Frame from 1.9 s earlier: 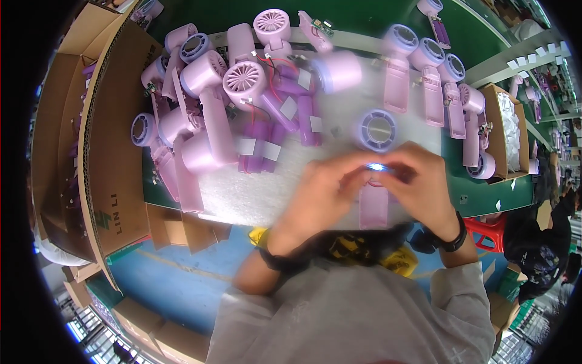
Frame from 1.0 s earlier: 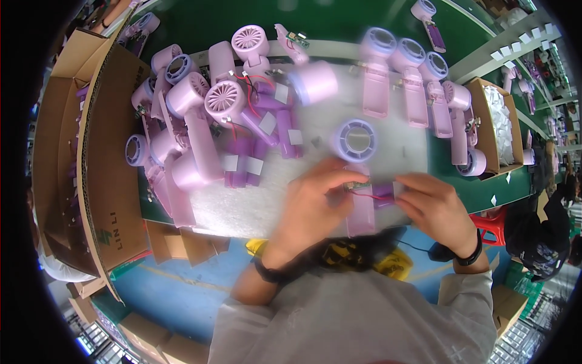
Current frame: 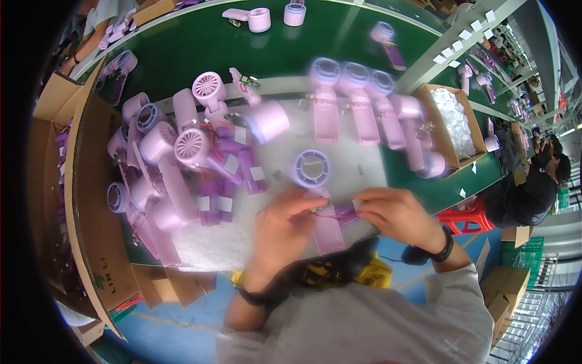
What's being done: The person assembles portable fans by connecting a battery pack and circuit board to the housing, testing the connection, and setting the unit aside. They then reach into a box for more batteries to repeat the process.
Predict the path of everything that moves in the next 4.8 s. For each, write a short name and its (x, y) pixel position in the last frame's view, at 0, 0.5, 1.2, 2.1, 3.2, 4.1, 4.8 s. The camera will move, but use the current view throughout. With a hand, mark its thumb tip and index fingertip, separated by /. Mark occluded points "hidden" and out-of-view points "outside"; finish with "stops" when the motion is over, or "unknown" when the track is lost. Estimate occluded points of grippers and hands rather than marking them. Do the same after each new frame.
purple battery pack: (349, 212) (355, 211) (370, 225) (354, 240) (335, 236) (329, 230) (337, 241)
left hand: (310, 220)/(323, 200) (313, 220)/(324, 200) (319, 218)/(328, 195) (323, 218)/(329, 197) (323, 223)/(334, 200) (324, 229)/(326, 194) (338, 227)/(336, 196)
right hand: (363, 217)/(366, 212) (426, 162)/(425, 151) (368, 238)/(355, 218) (367, 266)/(340, 218) (347, 258)/(341, 233) (337, 248)/(332, 217) (338, 234)/(339, 218)

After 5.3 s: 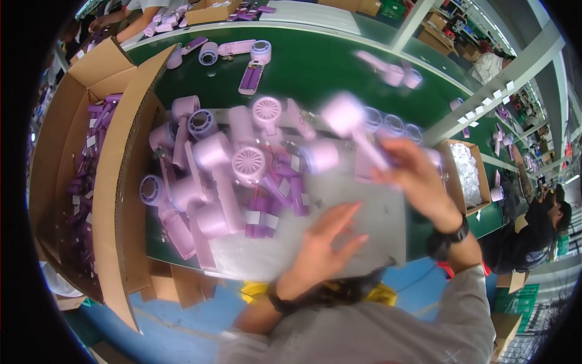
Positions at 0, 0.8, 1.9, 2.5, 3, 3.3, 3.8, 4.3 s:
pink handheld fan housing: (355, 129) (420, 90) stops
purple battery pack: (401, 187) (430, 105) stops
pink handheld fan housing: (384, 70) (413, 76) (357, 229) (369, 229) (370, 229) (362, 230) (355, 216) (372, 207)
pink handheld fan housing: (222, 50) (222, 50) (222, 50) (276, 46) (300, 17) (351, 45) (376, 9) (354, 25)
left hand: (364, 239)/(362, 203) (372, 249)/(377, 228) (373, 236)/(364, 218) (383, 240)/(375, 233) (381, 240)/(370, 234) (370, 237)/(360, 231) (357, 239)/(346, 236) (376, 260)/(373, 254)
right hand: (382, 173)/(379, 142) (415, 79)/(419, 63) (355, 194)/(364, 180) (301, 44)/(297, 32) (332, 31)/(335, 30) (378, 59)/(369, 62) (378, 21)/(374, 21) (364, 22)/(362, 25)

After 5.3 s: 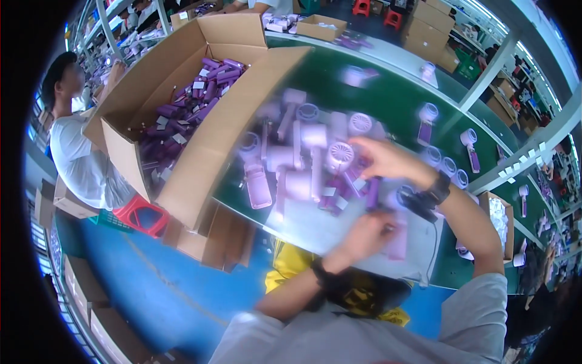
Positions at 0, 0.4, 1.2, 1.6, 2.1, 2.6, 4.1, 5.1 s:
pink handheld fan housing: (398, 218) (395, 219) (390, 227) (390, 227) (392, 227) (393, 228) (394, 225) (398, 225)
purple battery pack: (362, 167) (388, 151) (396, 247) (407, 245) (404, 250) (398, 247) hidden (406, 238)
left hand: (393, 233)/(392, 225) (389, 232)/(388, 226) (370, 244)/(378, 231) (367, 241)/(381, 234) (377, 241)/(378, 238) (378, 241)/(382, 238) (375, 242)/(386, 227) (379, 238)/(388, 226)
right hand: (363, 181)/(349, 143) (391, 152)/(399, 108) (383, 244)/(390, 238) (388, 245)/(395, 236) (387, 244)/(391, 236) (385, 248)/(390, 240) (388, 242)/(390, 240) (392, 237)/(394, 222)

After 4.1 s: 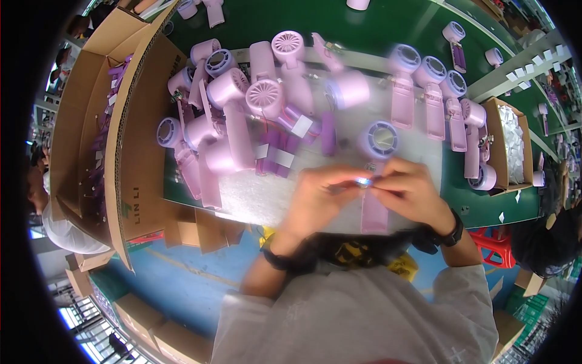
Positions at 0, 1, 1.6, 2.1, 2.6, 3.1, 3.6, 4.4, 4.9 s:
purple battery pack: hidden (392, 187) (390, 191) (391, 204) (391, 204) (391, 204) (391, 204) (399, 201) (393, 199)
left hand: (358, 193)/(367, 174) (361, 189)/(369, 173) (361, 190)/(369, 174) (367, 191)/(377, 162) (369, 194)/(376, 163) (370, 195)/(374, 164) (370, 194)/(375, 162) (363, 190)/(383, 176) (361, 191)/(380, 175)
right hand: (373, 192)/(375, 188) (377, 185)/(373, 169) (375, 185)/(371, 166) (382, 182)/(385, 168) (383, 183)/(382, 173) (384, 182)/(383, 173) (384, 182)/(382, 173) (410, 206)/(415, 195) (404, 208)/(408, 201)

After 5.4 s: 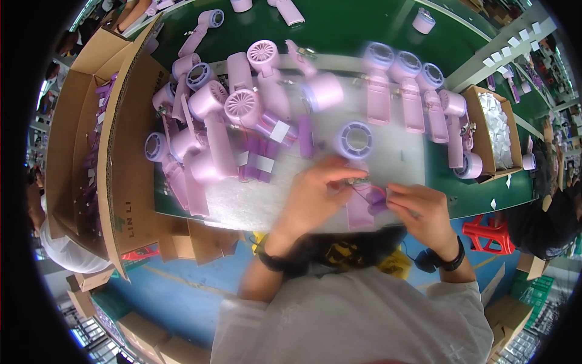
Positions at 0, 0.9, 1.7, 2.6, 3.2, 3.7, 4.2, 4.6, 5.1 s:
pink handheld fan housing: (356, 169) (354, 172) (359, 169) (359, 170) (360, 170) (360, 171) (360, 173) (364, 173) (388, 165)
purple battery pack: (378, 201) (382, 197) (390, 203) (384, 223) (366, 211) (366, 210) (363, 209) (367, 211) (404, 206)
left hand: (348, 190)/(364, 172) (347, 191)/(360, 175) (355, 190)/(364, 170) (356, 191)/(363, 171) (352, 190)/(365, 171) (354, 193)/(367, 173) (361, 214)/(370, 176) (366, 213)/(372, 178) (395, 220)/(397, 184)
right hand: (392, 207)/(394, 199) (444, 170)/(452, 149) (390, 208)/(388, 193) (389, 247)/(373, 199) (371, 238)/(368, 204) (371, 235)/(368, 205) (364, 206)/(367, 185) (369, 212)/(371, 196) (394, 215)/(404, 172)

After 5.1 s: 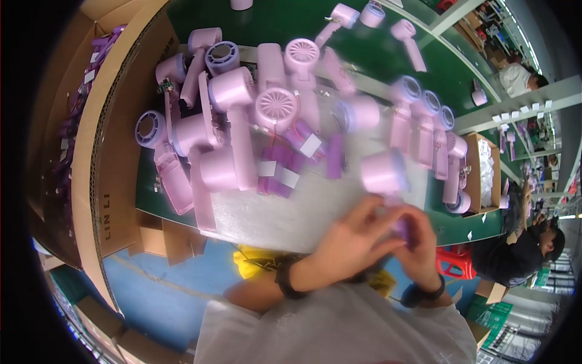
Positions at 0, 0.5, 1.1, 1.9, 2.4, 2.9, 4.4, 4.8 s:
pink handheld fan housing: (389, 189) (404, 50) (418, 57) stops
purple battery pack: (401, 229) hidden hidden (431, 80) stops
pink handheld fan housing: (336, 22) (336, 22) (360, 32) (383, 195) (397, 230) (385, 196) (372, 193) (373, 194)
purple battery pack: (335, 156) (335, 156) (335, 156) (335, 156) (379, 173) (418, 188) (387, 210) (380, 205)
left hand: (390, 241)/(399, 209) (390, 216)/(395, 199) (385, 211)/(389, 203) (375, 203)/(376, 187) (361, 208)/(366, 191) (352, 208)/(352, 193) (337, 214)/(349, 201) (348, 209)/(348, 204)
right hand: (387, 235)/(402, 198) (417, 70)/(413, 53) (357, 39)/(360, 37) (379, 234)/(371, 227) (314, 155)/(316, 147) (417, 185)/(413, 135) (367, 213)/(372, 202) (360, 216)/(368, 212)

